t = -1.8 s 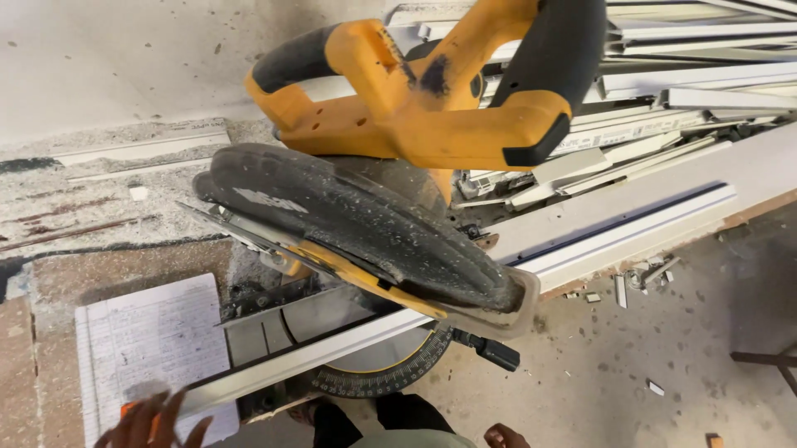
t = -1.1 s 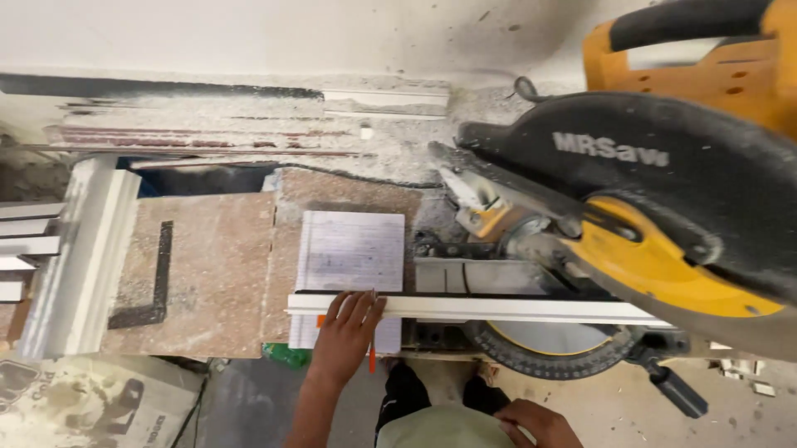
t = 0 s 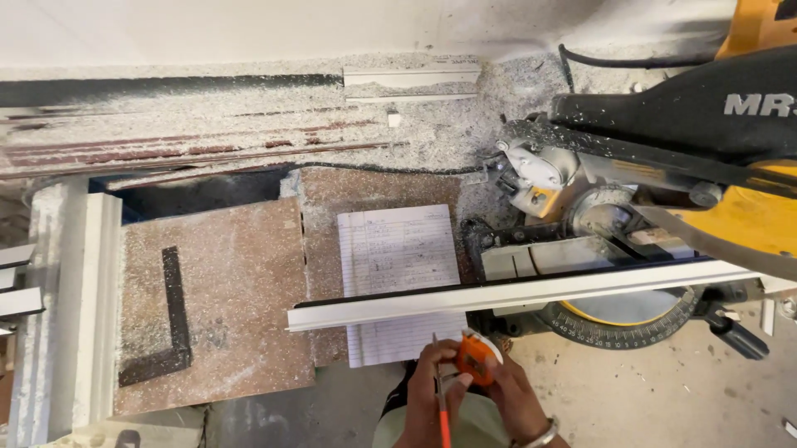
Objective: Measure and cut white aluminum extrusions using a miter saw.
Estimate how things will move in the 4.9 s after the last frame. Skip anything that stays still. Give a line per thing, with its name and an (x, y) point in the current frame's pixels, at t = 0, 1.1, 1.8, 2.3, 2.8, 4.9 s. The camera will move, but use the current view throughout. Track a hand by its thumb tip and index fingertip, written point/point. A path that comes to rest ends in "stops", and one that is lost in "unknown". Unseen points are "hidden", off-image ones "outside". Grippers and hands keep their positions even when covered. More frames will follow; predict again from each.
long white aluminum extrusion: (548, 290) (548, 290) (548, 290) (509, 294) (504, 287) (431, 308)
orange tape measure: (477, 358) (487, 297) (483, 325) (469, 324) (469, 298) (397, 314)
orange pen: (442, 398) (316, 375) (389, 371) (400, 368) (403, 354) (303, 404)
left hand: (469, 371)/(450, 351) (315, 338)/(289, 336) (391, 330)/(382, 308) (397, 320)/(398, 304) (388, 326)/(394, 306) (282, 367)/(296, 342)
right hand: (491, 359)/(476, 352) (619, 316)/(627, 304) (632, 334)/(638, 318) (627, 321)/(627, 303) (627, 287)/(624, 273) (595, 230)/(586, 217)

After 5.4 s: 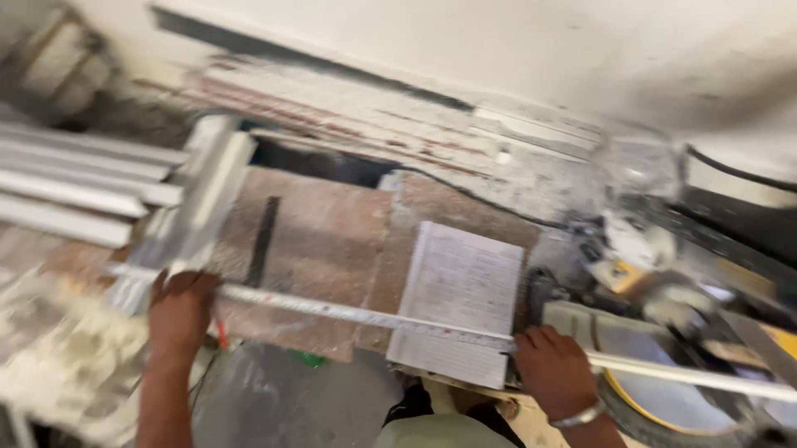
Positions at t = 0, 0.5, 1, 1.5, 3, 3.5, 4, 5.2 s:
long white aluminum extrusion: (455, 332) (463, 344) (465, 336) (497, 339) (482, 343) (402, 328) (399, 327) (483, 345)
orange tape measure: (349, 314) (448, 344) (455, 339) (525, 346) (505, 351) (425, 336) (413, 331) (441, 331)
orange pen: (220, 326) (417, 366) (341, 343) (490, 372) (488, 376) (499, 382) (490, 377) (499, 374)
left hand: (210, 297)/(221, 283) (409, 343)/(423, 327) (342, 317)/(342, 313) (481, 347)/(484, 335) (481, 349)/(489, 344) (493, 351)/(502, 348) (488, 348)/(495, 345) (487, 346)/(496, 341)
right hand: (517, 355)/(520, 341) (544, 368)/(547, 362) (673, 389)/(681, 377) (669, 383)/(682, 380) (710, 409)/(722, 388) (695, 407)/(703, 389) (691, 398)/(700, 387) (695, 403)/(705, 393)

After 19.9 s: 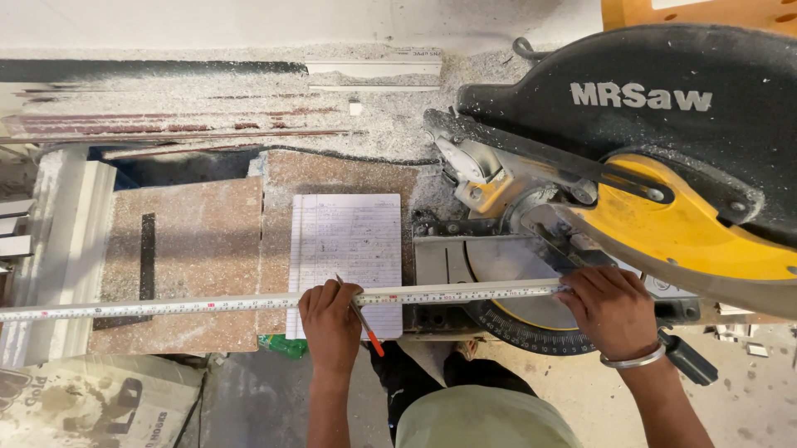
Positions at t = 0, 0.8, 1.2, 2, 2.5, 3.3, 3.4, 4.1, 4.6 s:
long white aluminum extrusion: (370, 291) (370, 292) (370, 291) (366, 291) (322, 295) (361, 295) (362, 298) (344, 299) (340, 297)
orange tape measure: (280, 302) (280, 304) (280, 303) (268, 303) (264, 305) (313, 305) (316, 307) (259, 311) (252, 309)
orange pen: (364, 324) (364, 324) (364, 323) (359, 320) (231, 391) (341, 352) (338, 352) (328, 343) (324, 339)
left hand: (351, 300)/(356, 290) (350, 300)/(356, 290) (351, 299)/(356, 290) (366, 305)/(355, 286) (250, 348)/(293, 334) (373, 321)/(371, 309) (373, 319)/(371, 306) (336, 309)/(332, 293) (329, 304)/(329, 297)

